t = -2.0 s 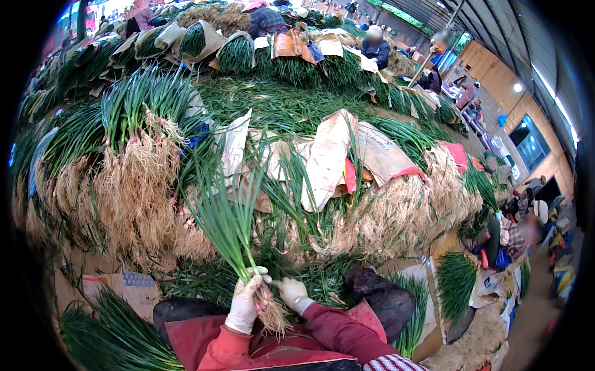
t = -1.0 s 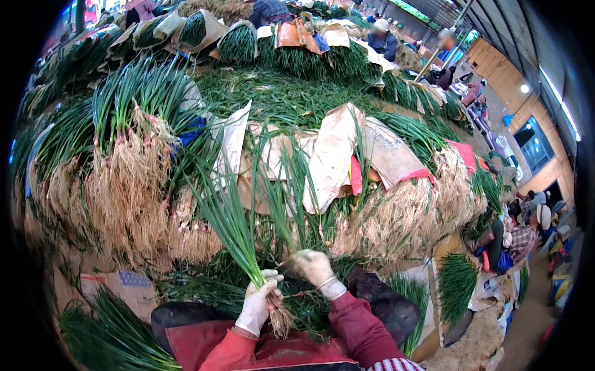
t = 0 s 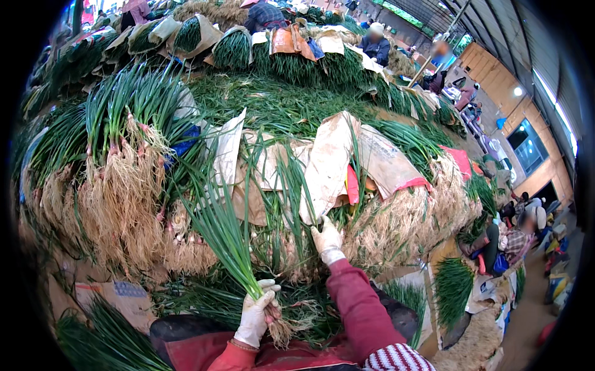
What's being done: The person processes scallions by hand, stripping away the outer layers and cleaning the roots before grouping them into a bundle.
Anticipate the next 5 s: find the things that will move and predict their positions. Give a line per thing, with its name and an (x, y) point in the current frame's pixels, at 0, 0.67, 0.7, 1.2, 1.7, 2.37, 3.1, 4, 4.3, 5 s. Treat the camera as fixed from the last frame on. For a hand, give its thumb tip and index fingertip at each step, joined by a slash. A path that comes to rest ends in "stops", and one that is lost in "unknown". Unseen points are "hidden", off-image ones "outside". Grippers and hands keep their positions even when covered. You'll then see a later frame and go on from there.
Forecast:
bunch of scallions: (234, 255) (224, 251) (223, 252) (221, 253) (223, 254) (228, 262) (226, 252) (232, 250) (232, 242) outside
single scallion: hidden (300, 211) (300, 211) (311, 221) (310, 205) hidden hidden hidden hidden hidden
single scallion: hidden hidden hidden hidden hidden (265, 216) (270, 205) hidden hidden hidden
left hand: (270, 292)/(270, 282) (265, 292)/(263, 280) (265, 292)/(264, 281) (262, 294)/(261, 283) (257, 294)/(257, 281) (249, 292)/(258, 280) (257, 289)/(264, 274) (267, 280)/(277, 276) (262, 281)/(268, 272) outside
right hand: (314, 229)/(318, 220) (300, 208)/(303, 195) (310, 206)/(312, 195) (311, 233)/(325, 221) (305, 188)/(312, 175) (275, 292)/(258, 302) (278, 228)/(284, 228) (275, 316)/(276, 328) outside/(294, 368) (258, 321)/(270, 330)

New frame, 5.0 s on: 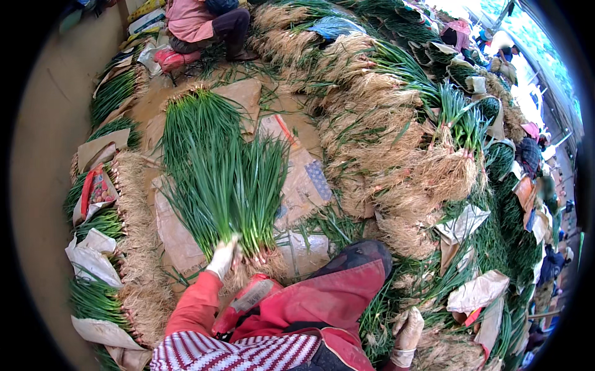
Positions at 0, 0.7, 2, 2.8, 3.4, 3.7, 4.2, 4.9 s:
bunch of scallions: (219, 209) (233, 202) hidden hidden hidden hidden hidden hidden
bunch of scallions: hidden hidden (462, 130) (459, 125) (455, 155) (457, 169) (452, 181) (455, 176)
left hand: (235, 236)/(240, 235) (223, 241)/(208, 232) (452, 145)/(439, 116) (432, 126)/(429, 125) (437, 162)/(439, 168) (439, 192)/(443, 198) (434, 215)/(432, 219) (459, 210)/(461, 211)
right hand: (415, 309)/(404, 320) (388, 318)/(391, 314) (461, 152)/(482, 145) (471, 151)/(469, 148) (444, 178)/(445, 169) (442, 200)/(443, 189) (438, 212)/(444, 199) (471, 235)/(478, 223)

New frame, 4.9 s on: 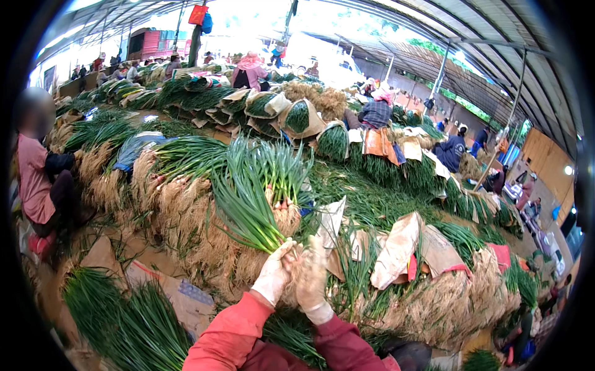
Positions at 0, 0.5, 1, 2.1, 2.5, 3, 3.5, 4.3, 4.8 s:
bunch of scallions: (258, 227) (204, 212) (204, 214) (227, 175) (248, 169) (282, 174) (253, 183) (263, 208) (280, 225)
left hand: (289, 244)/(293, 242) (214, 229)/(221, 218) (221, 231)/(225, 225) (237, 192)/(237, 189) (258, 190)/(260, 185) (276, 194)/(274, 187) (257, 199)/(256, 202) (270, 231)/(273, 233) (309, 240)/(313, 234)
right hand: (305, 259)/(308, 242) (274, 252)/(273, 243) (229, 232)/(234, 236) (280, 180)/(278, 183) (288, 197)/(292, 201) (284, 202)/(290, 203) (278, 206)/(278, 204) (271, 237)/(276, 226) (319, 266)/(330, 242)

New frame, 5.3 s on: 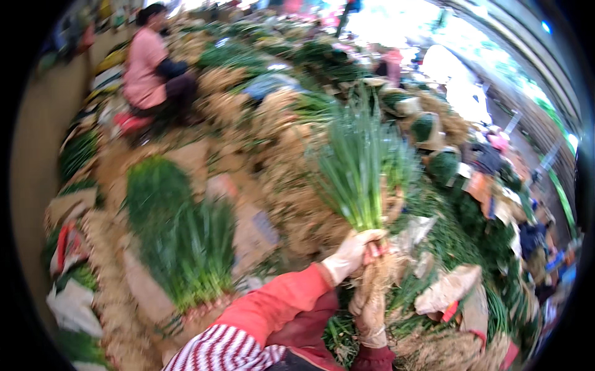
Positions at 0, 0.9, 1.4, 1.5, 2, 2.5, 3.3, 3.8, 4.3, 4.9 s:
bunch of scallions: (363, 199) (182, 273) (191, 260) (191, 260) hidden hidden hidden hidden hidden hidden
bunch of scallions: hidden hidden hidden hidden (389, 168) (390, 171) (383, 172) (389, 172) (383, 166) (404, 212)
left hand: (380, 233)/(386, 230) (199, 303)/(203, 309) (187, 300)/(185, 301) (186, 288)/(180, 284) (351, 190)/(353, 177) (375, 174)/(372, 148) (368, 179)/(366, 168) (380, 183)/(379, 179) (376, 178)/(376, 175) (394, 212)/(396, 209)
right hand: (374, 282)/(361, 288) (385, 282)/(379, 293) (358, 303)/(365, 296) (375, 281)/(378, 274) (395, 192)/(401, 196) (408, 182)/(404, 184) (383, 184)/(386, 200) (379, 189)/(386, 197) (418, 232)/(414, 232) (386, 237)/(387, 246)

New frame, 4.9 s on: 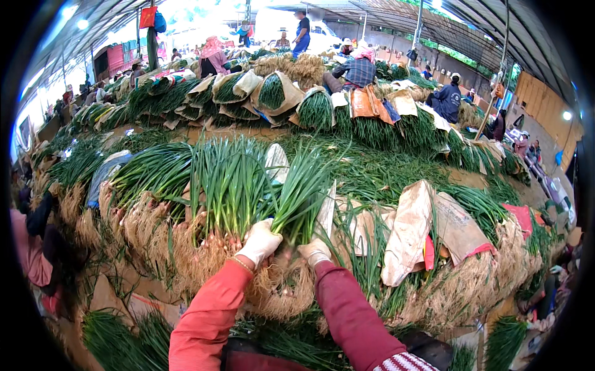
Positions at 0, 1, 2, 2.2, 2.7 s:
bunch of scallions: (293, 211) (322, 244) (364, 289) (361, 291) (357, 324)
left hand: (274, 233)/(275, 226) (327, 270)/(331, 267) (387, 300)/(391, 295) (389, 304)/(395, 299) outside/(352, 368)
right hand: (298, 246)/(306, 253) (341, 275)/(337, 274) (422, 334)/(423, 311) (412, 325)/(412, 310) (359, 316)/(346, 317)

